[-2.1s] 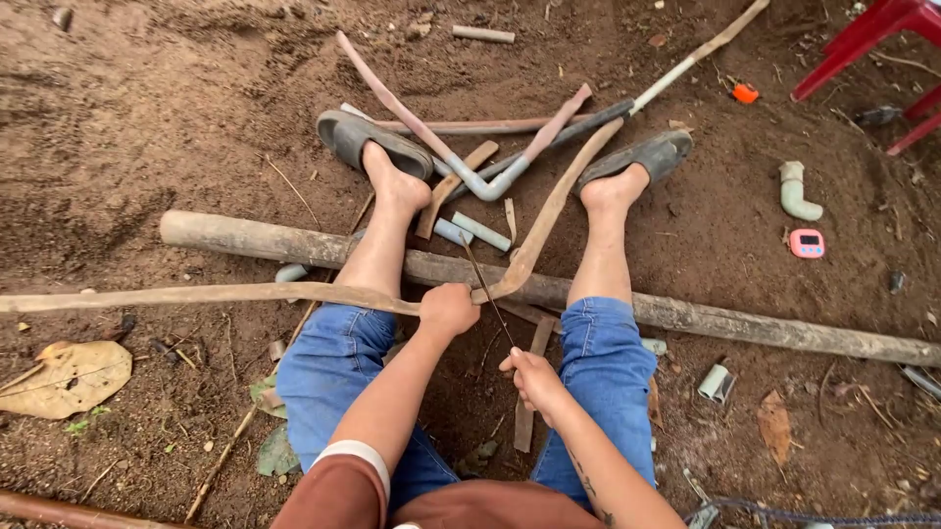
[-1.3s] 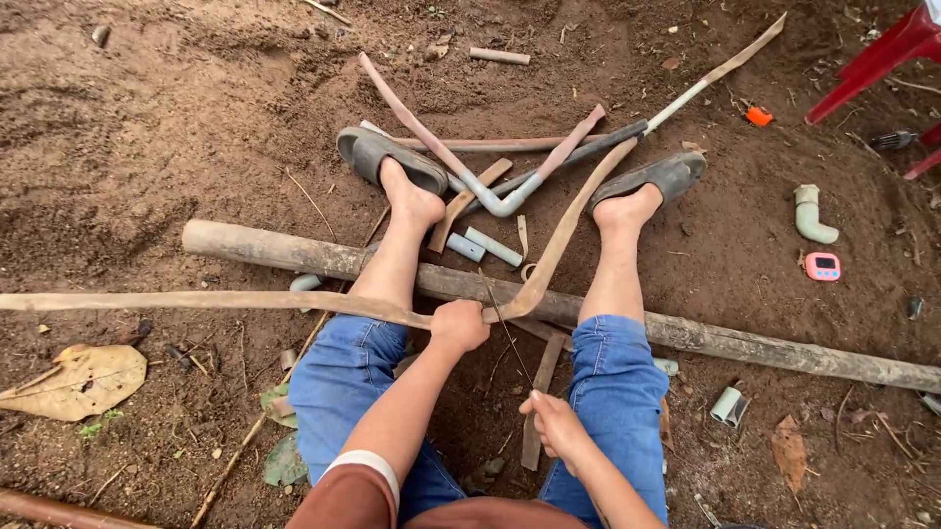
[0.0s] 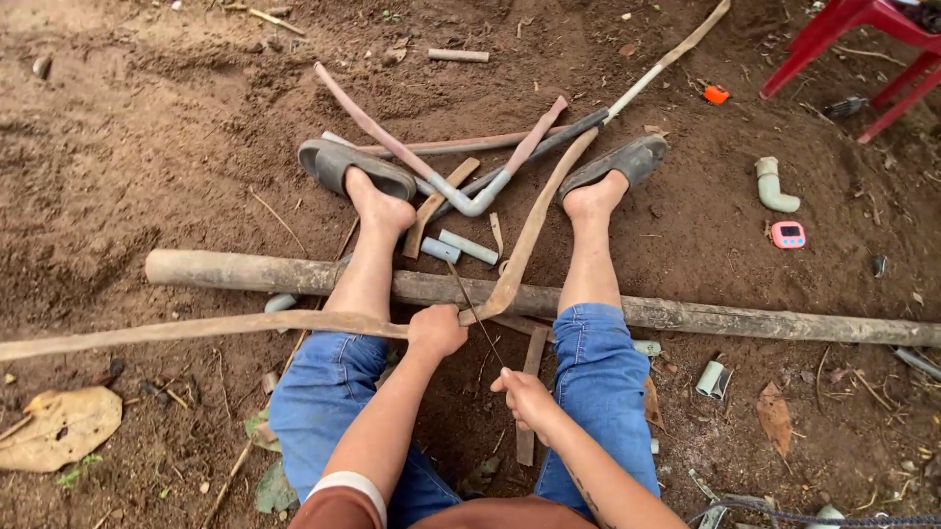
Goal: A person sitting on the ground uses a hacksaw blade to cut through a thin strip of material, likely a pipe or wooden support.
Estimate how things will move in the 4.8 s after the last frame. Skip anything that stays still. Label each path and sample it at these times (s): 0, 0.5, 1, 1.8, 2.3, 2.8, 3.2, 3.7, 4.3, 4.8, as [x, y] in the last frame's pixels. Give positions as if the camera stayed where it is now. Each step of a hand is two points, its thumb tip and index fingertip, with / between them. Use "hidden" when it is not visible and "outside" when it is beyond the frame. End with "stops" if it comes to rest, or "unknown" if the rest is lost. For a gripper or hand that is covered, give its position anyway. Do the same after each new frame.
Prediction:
hacksaw blade: [476, 316] [474, 317] [475, 317] [480, 328] [486, 337] [489, 344] [482, 317] [473, 317] [483, 334] [480, 326]
right hand: [507, 370]/[494, 391] [507, 372]/[493, 393] [508, 371]/[494, 394] [514, 385]/[498, 406] [516, 385]/[502, 402] [520, 392]/[504, 409] [512, 372]/[498, 390] [505, 374]/[488, 393] [517, 394]/[500, 414] [512, 383]/[494, 402]

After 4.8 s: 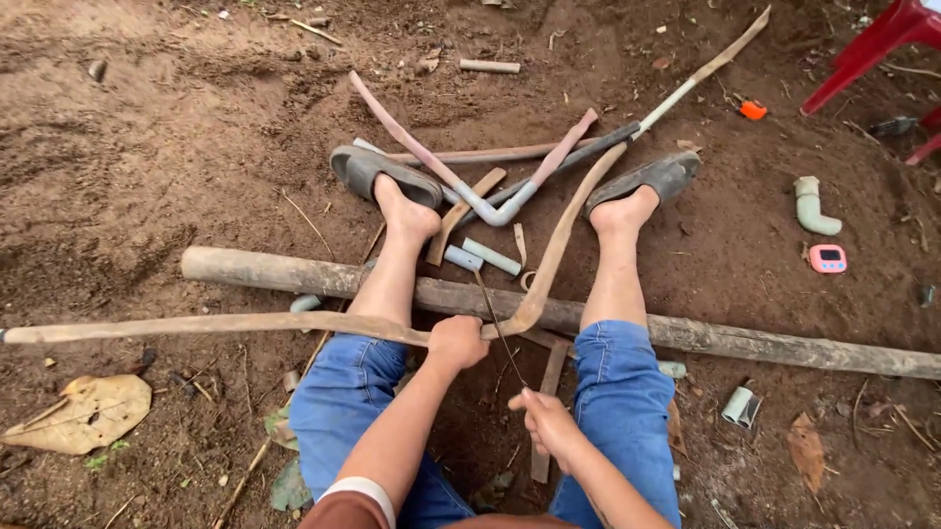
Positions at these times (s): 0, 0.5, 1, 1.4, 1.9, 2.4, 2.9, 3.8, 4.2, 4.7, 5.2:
long bent flattened pipe strip: [338, 322] [336, 322] [338, 318] [340, 314] [343, 311] [348, 309] [350, 305] [341, 315] stops
hacksaw blade: [500, 331] [494, 321] [494, 316] [493, 313] [495, 313] [499, 308] [501, 307] [501, 317] [507, 330] stops
right hand: [529, 390]/[511, 408] [522, 380]/[504, 396] [521, 376]/[504, 391] [521, 367]/[505, 386] [522, 367]/[506, 386] [528, 360]/[511, 380] [528, 354]/[512, 374] [530, 367]/[512, 386] [538, 389]/[518, 405] stops

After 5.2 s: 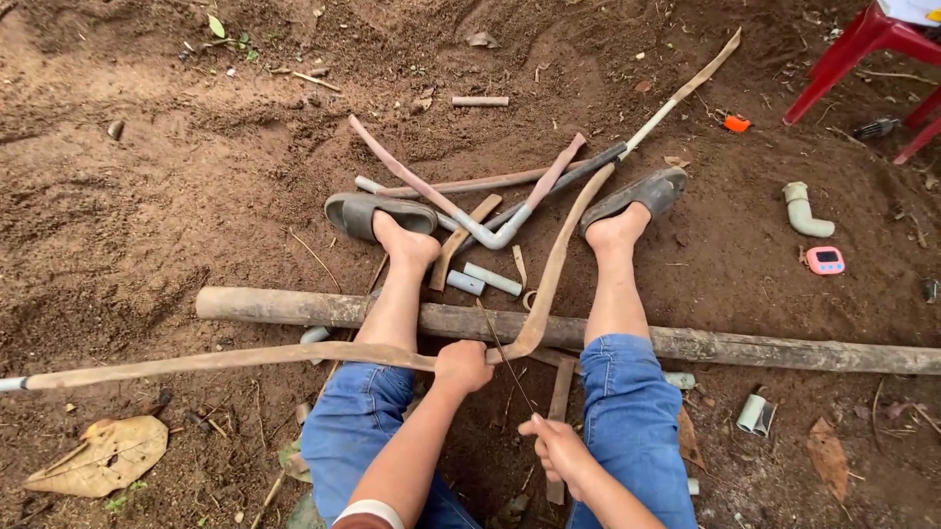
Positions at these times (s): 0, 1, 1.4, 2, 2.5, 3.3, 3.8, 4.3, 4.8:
hacksaw blade: [507, 360] [501, 356] [503, 355] [504, 357] [500, 357] [489, 347] [499, 364] stops
right hand: [538, 416]/[521, 434] [533, 412]/[519, 431] [535, 417]/[519, 435] [538, 419]/[522, 436] [532, 418]/[517, 432] [523, 401]/[510, 417] [530, 425]/[514, 438] stops

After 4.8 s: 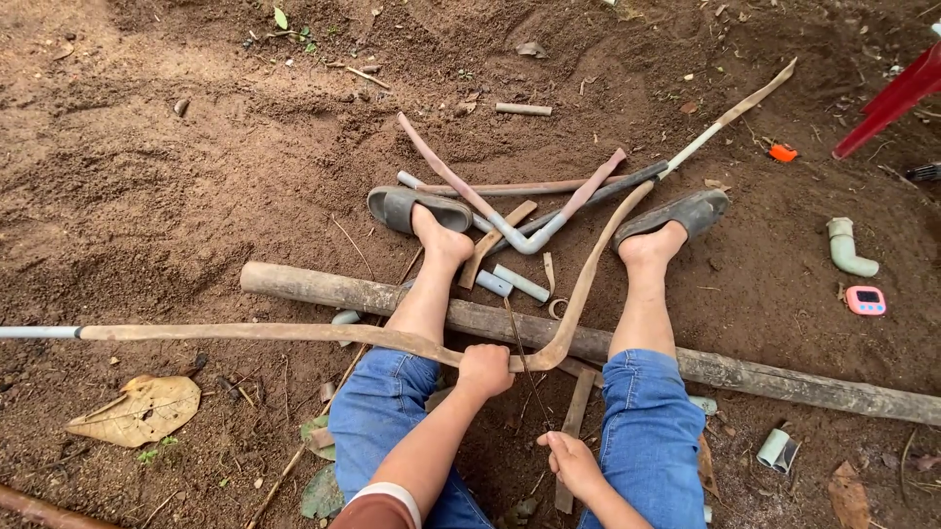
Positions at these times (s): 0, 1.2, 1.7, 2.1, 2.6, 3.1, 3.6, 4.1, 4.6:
right hand: [552, 432]/[538, 444] [554, 429]/[539, 440] [565, 420]/[537, 441] [556, 421]/[532, 435] [553, 424]/[532, 437] [554, 424]/[534, 437] [552, 425]/[532, 438] [555, 422]/[539, 426] [571, 438]/[551, 442]

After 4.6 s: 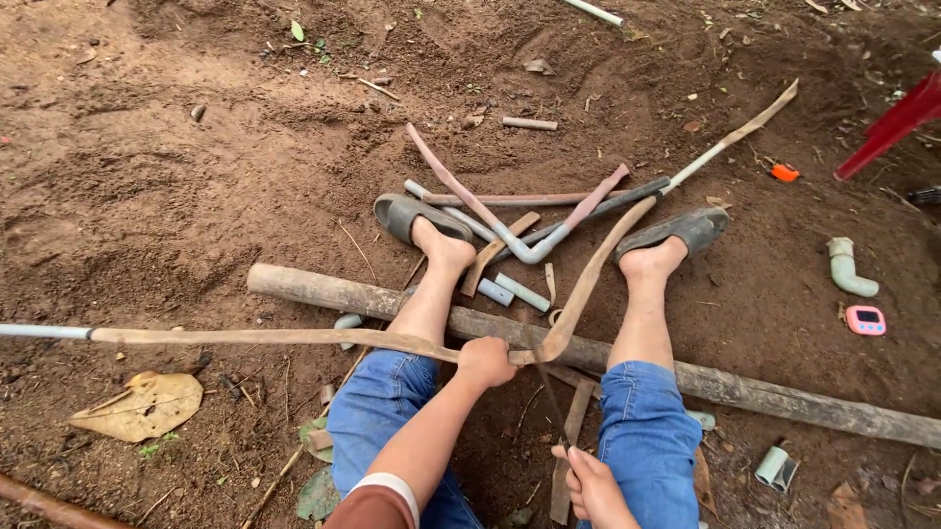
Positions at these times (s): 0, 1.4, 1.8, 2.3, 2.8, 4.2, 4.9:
long bent flattened pipe strip: [372, 338] [385, 341] [389, 340] [391, 342] [380, 340] [372, 341] [372, 336]
hacksaw blade: [544, 376] [534, 361] [539, 362] [535, 363] [528, 358] stops
left hand: [508, 368]/[495, 363] [514, 348]/[499, 350] [512, 362]/[502, 354] [509, 368]/[501, 358] [505, 366]/[498, 364] [499, 372]/[492, 368] [499, 372]/[491, 371]
right hand: [576, 450]/[555, 453] [562, 431]/[543, 429] [569, 429]/[550, 431] [562, 425]/[545, 429] [558, 420]/[539, 424] stops

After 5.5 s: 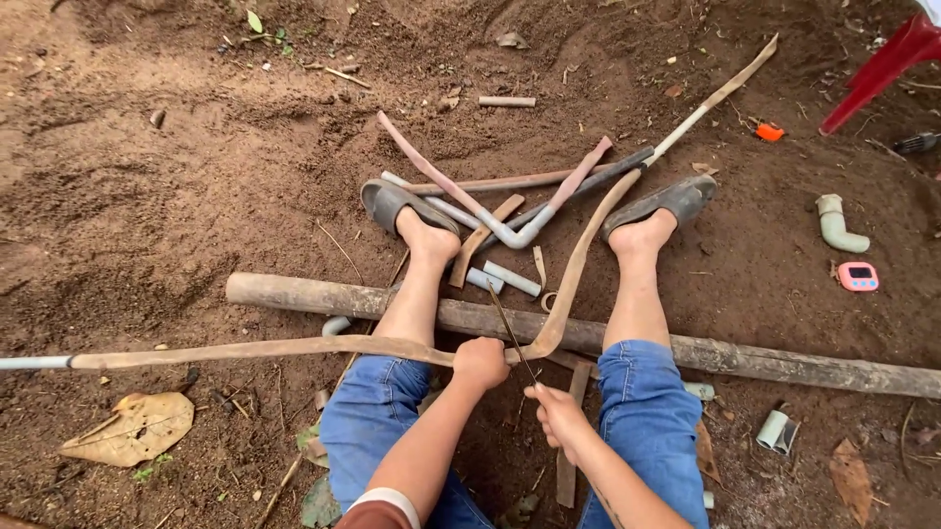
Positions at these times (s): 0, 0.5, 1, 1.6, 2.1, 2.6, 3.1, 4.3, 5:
long bent flattened pipe strip: [365, 344] [366, 345] [367, 342] [368, 345] [368, 346] [374, 347] [379, 351] [379, 352] [384, 359]
hacksaw blade: [512, 335] [513, 336] [514, 332] [512, 327] [511, 327] [517, 330] [513, 337] [517, 351] [526, 363]
right hand: [541, 386]/[527, 393] [541, 390]/[526, 395] [544, 387]/[529, 393] [539, 380]/[525, 386] [540, 380]/[526, 388] [545, 383]/[531, 390] [539, 386]/[527, 393] [548, 414]/[535, 420] [563, 436]/[548, 436]

